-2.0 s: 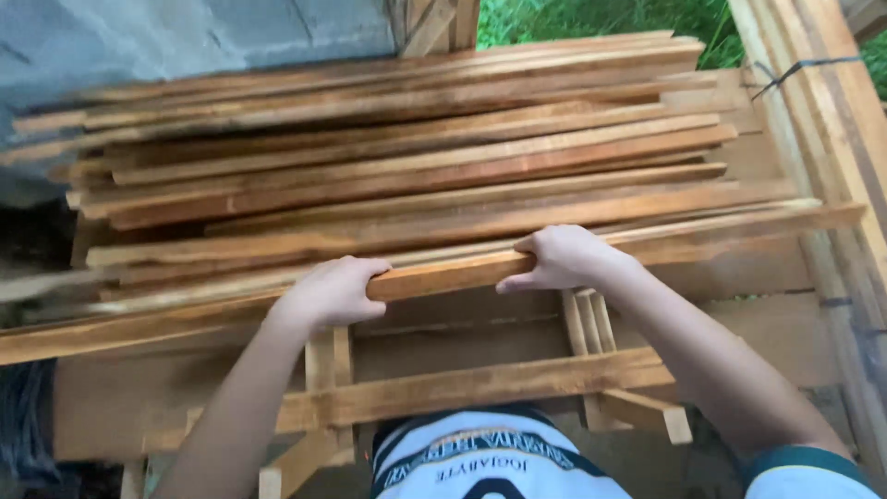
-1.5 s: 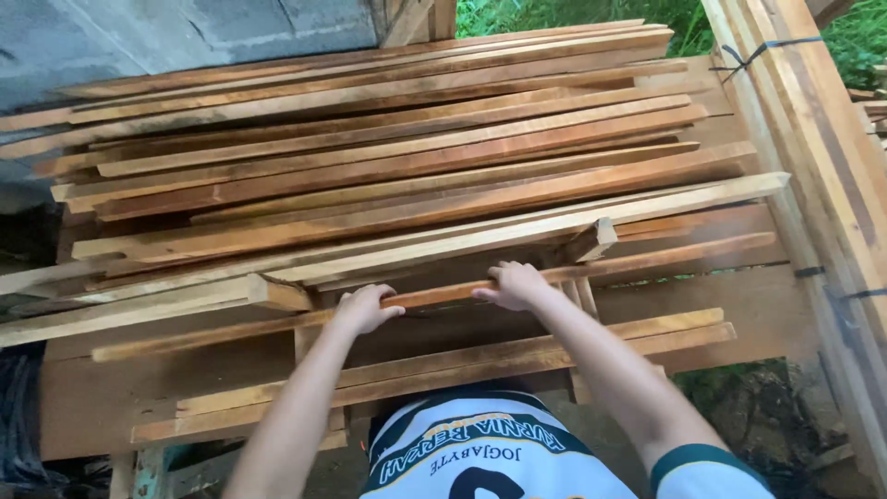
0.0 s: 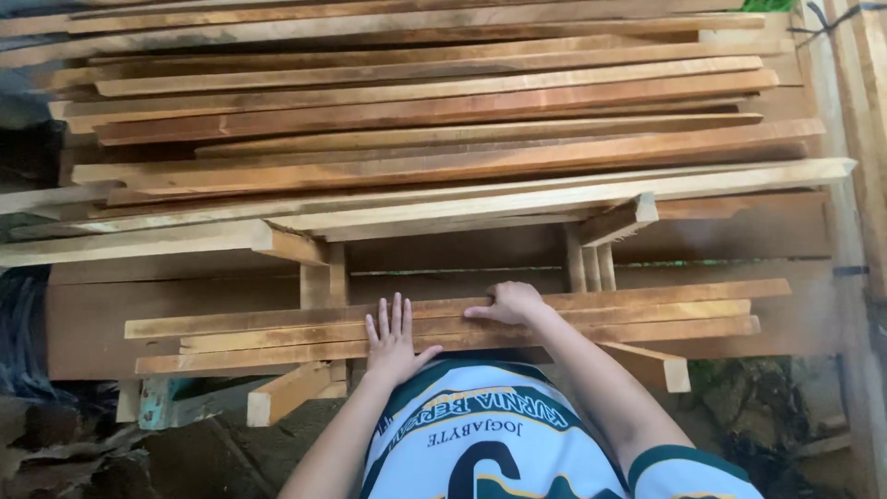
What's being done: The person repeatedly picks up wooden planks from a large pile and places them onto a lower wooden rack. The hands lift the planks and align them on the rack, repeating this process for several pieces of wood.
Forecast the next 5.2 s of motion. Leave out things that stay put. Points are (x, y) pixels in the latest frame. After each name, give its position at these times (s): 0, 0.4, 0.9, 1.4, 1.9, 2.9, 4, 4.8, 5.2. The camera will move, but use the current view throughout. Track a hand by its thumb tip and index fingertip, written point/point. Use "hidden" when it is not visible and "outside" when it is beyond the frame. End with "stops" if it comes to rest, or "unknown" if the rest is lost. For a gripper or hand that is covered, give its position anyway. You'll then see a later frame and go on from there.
golden-brown wooden plank: (457, 308) (460, 306) (455, 305) (447, 306) (438, 310) stops
reddish-orange wooden plank: (471, 162) (471, 162) (471, 162) (471, 162) (471, 162) (471, 162) (471, 162) (475, 137) (465, 116)
left hand: (442, 349)/(408, 302) (441, 349)/(407, 299) (442, 350)/(416, 294) (441, 347)/(416, 294) (437, 348)/(416, 293) (436, 329)/(419, 294) (439, 331)/(418, 302) (412, 193)/(395, 157) (373, 178)/(370, 145)
right hand: (466, 315)/(493, 309) (466, 315)/(493, 303) (476, 309)/(488, 290) (457, 308)/(481, 297) (443, 312)/(467, 304) (457, 315)/(472, 295) (455, 314)/(491, 306) (502, 183)/(512, 148) (518, 170)/(520, 137)

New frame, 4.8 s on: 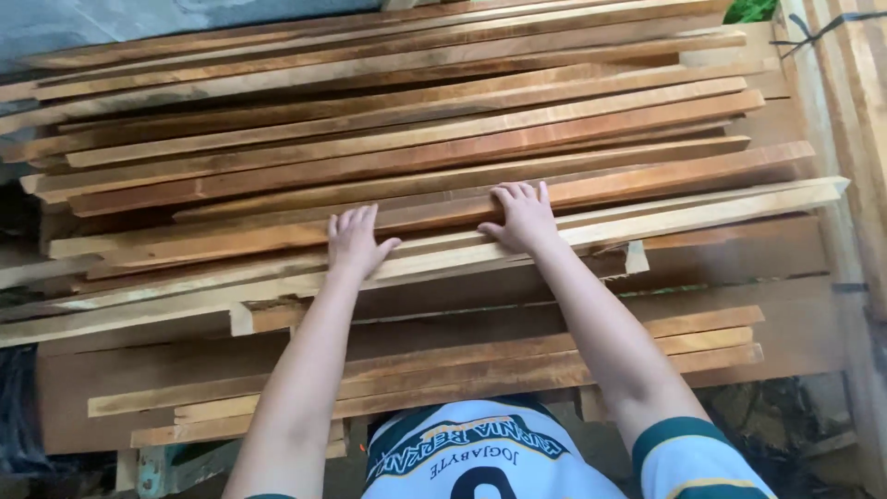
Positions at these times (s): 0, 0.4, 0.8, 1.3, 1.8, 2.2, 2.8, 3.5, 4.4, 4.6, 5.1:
reddish-orange wooden plank: (450, 209) (431, 216) (432, 352) (443, 319) (447, 334) (441, 326) (447, 331) (448, 330) (440, 334) (439, 327) (437, 335)
left hand: (394, 242)/(375, 206) (351, 244)/(345, 212) (358, 384)/(356, 355) (391, 342)/(376, 318) (416, 376)/(376, 342) (417, 378)/(377, 342) (415, 376)/(377, 338) (415, 374)/(373, 326) (416, 374)/(373, 330) stops
right hand: (484, 229)/(492, 192) (498, 231)/(498, 198) (501, 362)/(498, 335) (476, 319)/(481, 306) (467, 336)/(482, 322) (462, 336)/(472, 314) (460, 338)/(468, 322) (453, 339)/(470, 323) (445, 337)/(457, 321) (443, 337)/(452, 319) (427, 347)/(454, 327)

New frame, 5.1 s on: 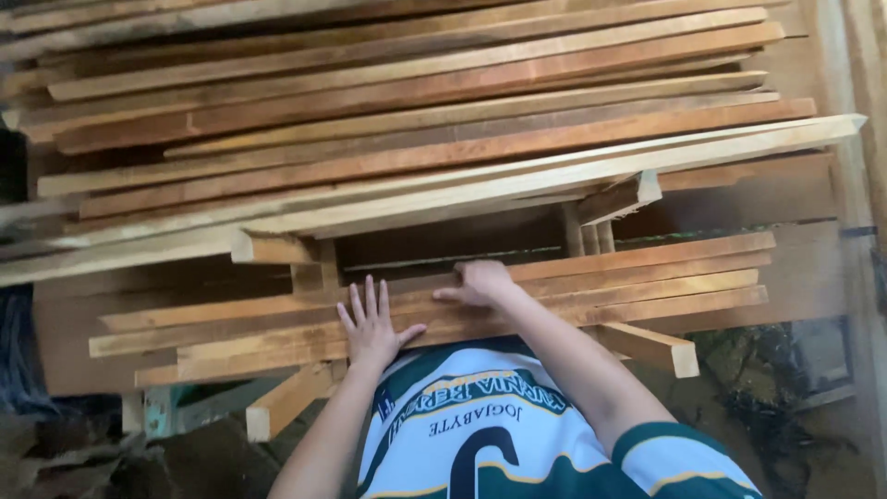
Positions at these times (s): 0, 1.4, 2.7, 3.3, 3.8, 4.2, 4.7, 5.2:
long pale wooden plank: (432, 202) (432, 202) (432, 202) (435, 190) (455, 267) (445, 327) stops
left hand: (423, 328)/(384, 282) (422, 330)/(382, 283) (415, 314)/(387, 280) (371, 219)/(363, 191) (395, 297)/(390, 265) (421, 345)/(422, 323) (420, 346)/(418, 324) (418, 345)/(413, 324)
right hand: (433, 295)/(461, 278) (439, 294)/(453, 271) (441, 277)/(452, 269) (494, 192)/(489, 162) (535, 280)/(534, 253) (524, 336)/(522, 309) (522, 335)/(522, 310) (502, 337)/(512, 314)

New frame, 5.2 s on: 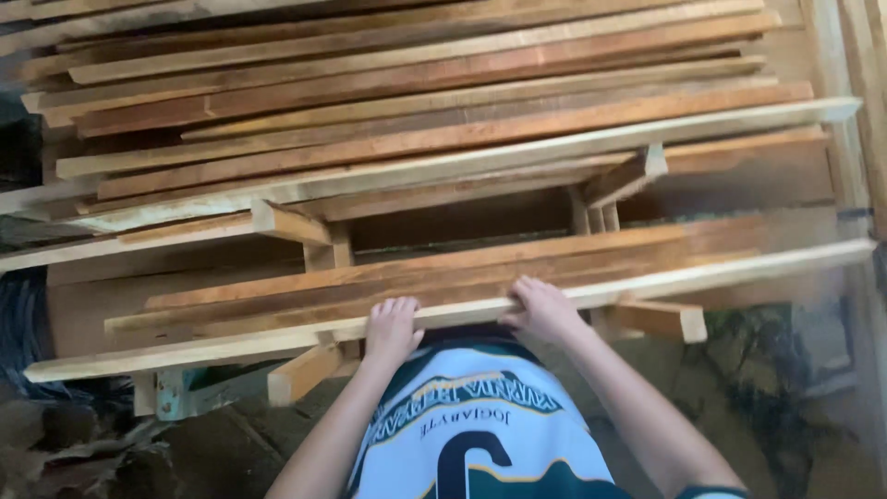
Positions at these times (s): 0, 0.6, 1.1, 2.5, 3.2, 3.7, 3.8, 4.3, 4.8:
pale plank with pointed end: (460, 158) (460, 158) (460, 158) (460, 158) (460, 158) (460, 158) (460, 158) (460, 158) (460, 189)
left hand: (421, 333)/(415, 313) (417, 330)/(411, 310) (414, 335)/(411, 313) (419, 338)/(414, 313) (422, 334)/(415, 310) (426, 339)/(414, 319) (430, 336)/(415, 323) (421, 218)/(396, 176) (398, 220)/(389, 193)
right hand: (504, 323)/(513, 300) (494, 321)/(498, 295) (500, 325)/(496, 301) (495, 323)/(494, 300) (491, 324)/(492, 299) (492, 323)/(495, 306) (494, 320)/(497, 308) (488, 205)/(504, 163) (501, 201)/(507, 174)

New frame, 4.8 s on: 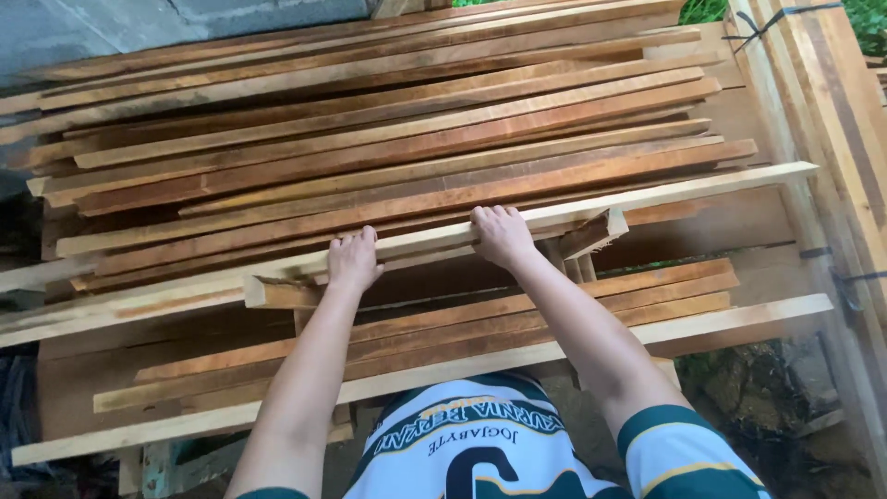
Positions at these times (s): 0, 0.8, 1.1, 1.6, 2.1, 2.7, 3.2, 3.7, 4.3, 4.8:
pale plank with pointed end: (437, 238) (429, 342) (426, 351) (426, 354) (433, 352) (440, 351) stops
left hand: (380, 269)/(369, 244) (399, 360)/(386, 342) (398, 366)/(387, 346) (402, 374)/(387, 350) (401, 372)/(388, 355) (403, 377)/(391, 351) (401, 390)/(391, 348) (410, 383)/(393, 343) (409, 383)/(398, 344) (417, 380)/(400, 346)
right hand: (477, 245)/(480, 220) (492, 349)/(482, 320) (478, 353)/(472, 330) (473, 354)/(474, 330) (485, 357)/(477, 335) (465, 352)/(466, 335) (461, 354)/(463, 336) (455, 377)/(459, 330) (454, 320)/(468, 292) (445, 351)/(448, 320)

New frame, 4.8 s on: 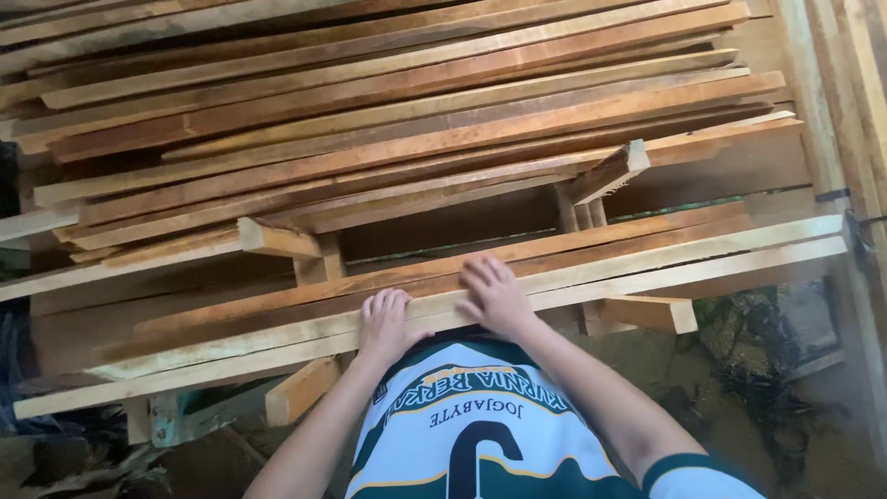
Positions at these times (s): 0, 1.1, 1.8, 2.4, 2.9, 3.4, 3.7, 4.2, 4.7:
pale plank with pointed end: (457, 301) (454, 304) (457, 318) stops
brown plank with gray stain: (449, 184) (449, 184) (449, 184) (449, 184) (449, 184) (438, 187) (423, 143) (417, 122) (417, 122)
long pale plank with dark knot: (419, 202) (419, 202) (419, 202) (419, 202) (419, 202) (419, 202) (419, 202) (410, 204) (414, 184)
left hand: (429, 335)/(411, 301) (428, 329)/(415, 307) (422, 340)/(422, 320) (431, 342)/(421, 320) (411, 256)/(397, 246) (378, 212)/(377, 197) (364, 164)/(357, 144) (367, 220)/(362, 196) (354, 209)/(358, 191)
right hand: (457, 305)/(461, 274) (461, 319)/(468, 295) (472, 331)/(463, 308) (453, 338)/(456, 308) (482, 225)/(483, 197) (493, 186)/(490, 175) (493, 138)/(487, 121) (469, 216)/(467, 174) (478, 177)/(477, 162)

